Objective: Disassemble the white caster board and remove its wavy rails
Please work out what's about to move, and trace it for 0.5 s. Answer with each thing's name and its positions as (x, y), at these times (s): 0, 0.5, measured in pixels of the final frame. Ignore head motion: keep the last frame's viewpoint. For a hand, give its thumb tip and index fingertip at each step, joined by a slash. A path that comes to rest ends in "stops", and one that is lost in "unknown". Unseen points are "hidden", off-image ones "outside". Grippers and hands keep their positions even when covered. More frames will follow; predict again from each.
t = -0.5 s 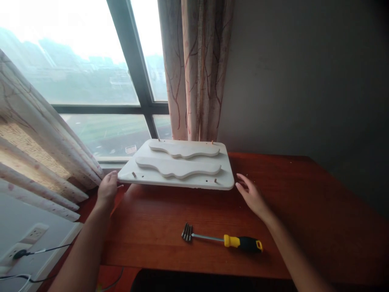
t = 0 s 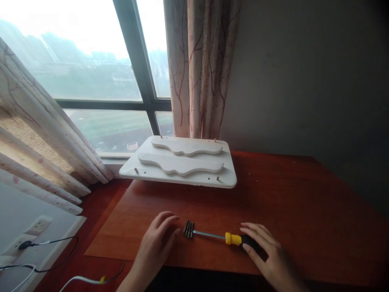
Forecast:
left hand: (176, 229)/(179, 220) (185, 230)/(191, 225)
right hand: (245, 243)/(239, 231) (239, 240)/(229, 233)

